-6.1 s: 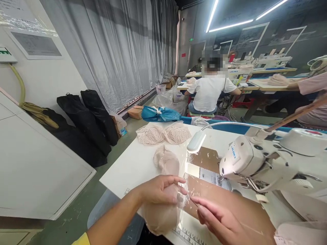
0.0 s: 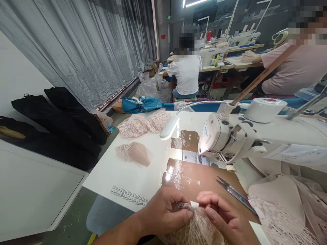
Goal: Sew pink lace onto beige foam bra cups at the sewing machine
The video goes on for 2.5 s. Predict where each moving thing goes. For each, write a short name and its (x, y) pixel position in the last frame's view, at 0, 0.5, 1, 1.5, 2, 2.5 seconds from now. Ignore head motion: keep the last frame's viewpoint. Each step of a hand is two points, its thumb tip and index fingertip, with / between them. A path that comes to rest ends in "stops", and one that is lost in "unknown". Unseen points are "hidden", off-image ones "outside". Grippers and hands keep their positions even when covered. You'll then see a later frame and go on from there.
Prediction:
pink lace bra cup with foam pad: (193, 228) (192, 226) (157, 165) (182, 165) (186, 172) (184, 163)
left hand: (192, 216)/(188, 216) (198, 212)/(192, 209) (159, 152)/(155, 157) (202, 178)/(200, 181) (200, 169)/(204, 169) (197, 165)/(202, 163)
right hand: (204, 208)/(199, 211) (200, 204)/(201, 217) (217, 181)/(214, 182) (214, 176)/(203, 176) (219, 177)/(202, 167) (217, 178)/(200, 166)

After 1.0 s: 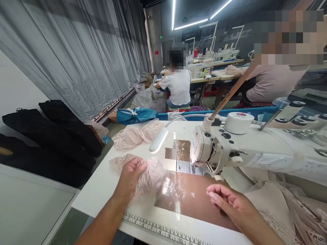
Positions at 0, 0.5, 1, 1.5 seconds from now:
pink lace bra cup with foam pad: (149, 178) (176, 177) (180, 184) (178, 175)
left hand: (151, 165)/(147, 170) (196, 190)/(194, 193) (193, 181)/(197, 180) (190, 176)/(195, 173)
right hand: (209, 192)/(207, 194) (206, 187)/(197, 188) (213, 188)/(196, 178) (210, 188)/(194, 177)

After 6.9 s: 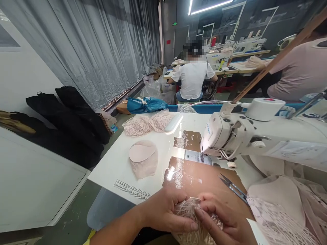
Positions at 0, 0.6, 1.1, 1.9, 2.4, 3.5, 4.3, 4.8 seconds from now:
pink lace bra cup with foam pad: (194, 223) (194, 219) (188, 193) (186, 167) (185, 162) (187, 179) (189, 191) (196, 195)
left hand: (198, 232)/(186, 218) (199, 209)/(195, 207) (178, 165)/(176, 170) (210, 178)/(202, 185) (202, 166)/(207, 165) (188, 184)/(199, 186) (183, 151)/(179, 151) (200, 179)/(205, 173)

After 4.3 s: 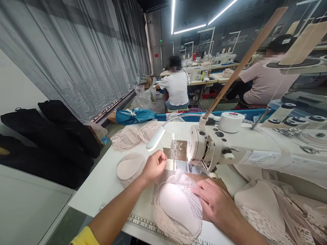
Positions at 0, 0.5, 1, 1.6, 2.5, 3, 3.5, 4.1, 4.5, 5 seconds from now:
pink lace bra cup with foam pad: (178, 206) (185, 210) (180, 199) (174, 185) (173, 185) (172, 185) (173, 186) (173, 175) (171, 167) (170, 163)
left hand: (169, 163)/(166, 164) (188, 192)/(193, 184) (183, 183)/(191, 172) (184, 191)/(187, 189) (182, 200)/(192, 197) (184, 203)/(194, 198) (183, 199)/(191, 189) (180, 188)/(191, 178) (181, 178)/(189, 172) (182, 177)/(191, 173)
right hand: (203, 193)/(195, 198) (206, 190)/(192, 182) (204, 184)/(192, 177) (207, 186)/(196, 182) (212, 215)/(193, 202) (213, 206)/(195, 196) (215, 211)/(195, 199) (208, 198)/(197, 197) (205, 188)/(191, 181) (204, 184)/(191, 174)

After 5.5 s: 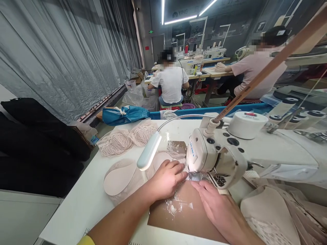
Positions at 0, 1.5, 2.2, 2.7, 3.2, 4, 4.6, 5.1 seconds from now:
pink lace bra cup with foam pad: (168, 167) (175, 195) (174, 192) (173, 192) (174, 193) (174, 184) (175, 181) (175, 180)
left hand: (179, 181)/(187, 175) (178, 183)/(181, 176) (179, 185)/(179, 178) (181, 192)/(178, 190) (180, 194)/(177, 188) (173, 183)/(173, 170) (172, 180)/(172, 167) (171, 185)/(170, 173)
right hand: (207, 192)/(192, 182) (203, 197)/(192, 193) (197, 213)/(188, 209) (207, 203)/(193, 202) (206, 200)/(191, 194) (206, 191)/(192, 180) (206, 194)/(190, 184) (206, 197)/(189, 188)

